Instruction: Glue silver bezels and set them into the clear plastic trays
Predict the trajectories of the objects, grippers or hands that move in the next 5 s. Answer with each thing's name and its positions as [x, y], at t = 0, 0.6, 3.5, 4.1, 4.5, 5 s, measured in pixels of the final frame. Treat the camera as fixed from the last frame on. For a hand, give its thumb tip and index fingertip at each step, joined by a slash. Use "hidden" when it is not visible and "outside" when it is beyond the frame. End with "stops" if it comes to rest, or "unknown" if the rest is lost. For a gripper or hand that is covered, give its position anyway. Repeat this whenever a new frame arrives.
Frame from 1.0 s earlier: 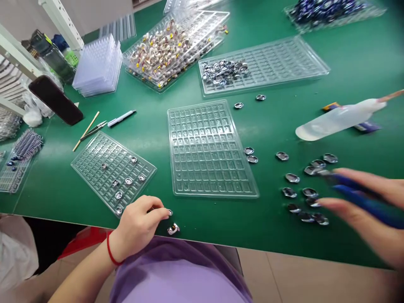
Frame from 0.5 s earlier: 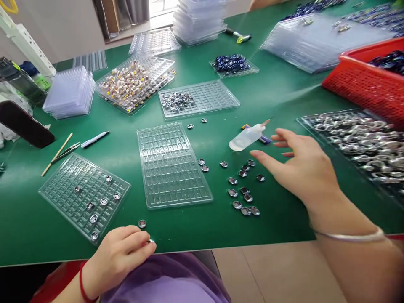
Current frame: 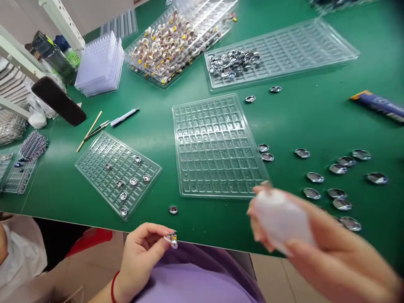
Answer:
translucent glue bottle: [285, 172] [199, 238] [324, 191] [316, 107] stops
silver C-shaped clip with ball ends: [172, 241] [171, 237] [167, 237] [157, 235] [157, 237] [165, 249]
silver oval bezel: [173, 210] [173, 210] [173, 210] [173, 210] [171, 227] [171, 239]
left hand: [169, 240]/[167, 237] [171, 243]/[171, 232] [172, 238]/[168, 229] [160, 238]/[156, 228] [159, 240]/[155, 231] [167, 250]/[164, 242]

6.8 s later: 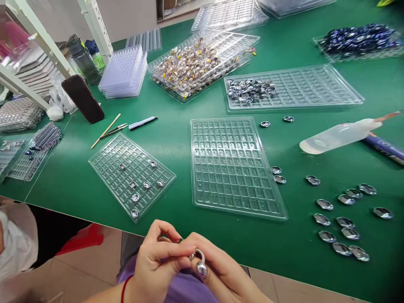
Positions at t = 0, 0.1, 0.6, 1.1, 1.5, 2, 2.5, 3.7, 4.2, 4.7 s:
silver C-shaped clip with ball ends: [200, 262] [201, 263] [206, 272] [199, 266] [197, 262] [200, 273] [196, 257] [196, 256] [198, 258] [201, 264]
left hand: [188, 261]/[194, 250] [187, 262]/[193, 249] [206, 288]/[201, 246] [200, 292]/[189, 246] [191, 259]/[183, 273] [199, 262]/[197, 280] [195, 247]/[192, 267] [201, 248]/[194, 262] [199, 248]/[194, 261] [200, 256]/[202, 267]
right hand: [192, 258]/[183, 272] [193, 259]/[185, 272] [198, 266]/[190, 275] [199, 260]/[184, 256] [201, 257]/[192, 251] [209, 265]/[197, 261] [212, 249]/[212, 266] [215, 246]/[224, 246] [214, 249]/[215, 250] [218, 262]/[206, 256]

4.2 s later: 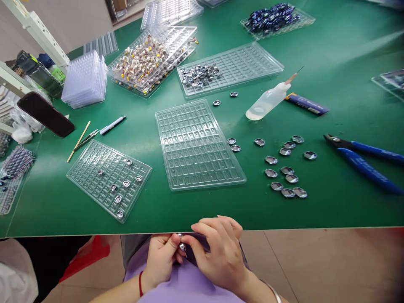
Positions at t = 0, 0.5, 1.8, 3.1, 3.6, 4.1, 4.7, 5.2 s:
silver C-shaped clip with ball ends: [182, 242] [184, 248] [190, 244] hidden hidden hidden hidden hidden
small bunch of silver bezels: [121, 186] [121, 186] [121, 186] [121, 186] [121, 186] [121, 186] [119, 203] [113, 205]
left hand: [180, 233]/[183, 247] [181, 240]/[190, 250] [188, 236]/[192, 246] unknown
right hand: [191, 230]/[193, 231] [194, 241]/[185, 239] [198, 234]/[197, 240] outside unknown

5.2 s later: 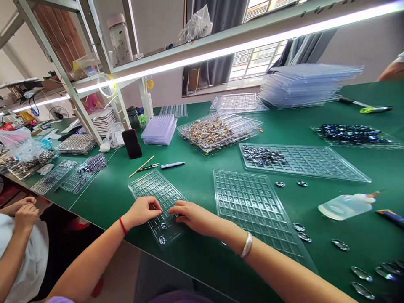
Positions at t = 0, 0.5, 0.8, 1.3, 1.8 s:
small bunch of silver bezels: [165, 221] [164, 228] [158, 224] hidden hidden
left hand: [162, 213]/[161, 213] [165, 230]/[168, 227] [162, 226]/[165, 222] [171, 197]/[174, 198] [186, 192]/[184, 191]
right hand: [180, 218]/[173, 220] [173, 230]/[168, 233] [165, 241]/[160, 248] [167, 207]/[161, 206] [181, 202]/[177, 200]

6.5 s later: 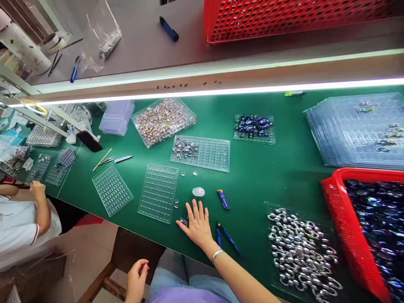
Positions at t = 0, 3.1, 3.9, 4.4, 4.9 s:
left hand: [148, 263]/[149, 264] [180, 236]/[176, 238] [171, 240]/[168, 240] [176, 170]/[177, 169] [178, 170]/[176, 167]
right hand: [178, 222]/[186, 206] [222, 159]/[223, 160] [223, 174]/[222, 172] [286, 167]/[292, 172] [352, 137]/[352, 144]

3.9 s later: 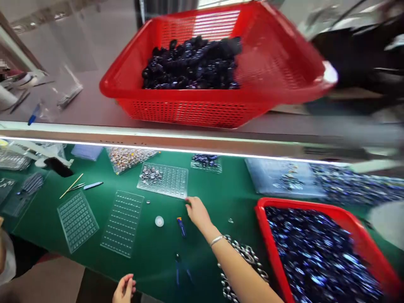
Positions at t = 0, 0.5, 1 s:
left hand: [133, 279]/[133, 278] [145, 200]/[146, 199] [148, 199]/[147, 196]
right hand: [186, 204]/[186, 202] [233, 201]/[237, 205] [272, 178]/[273, 184]

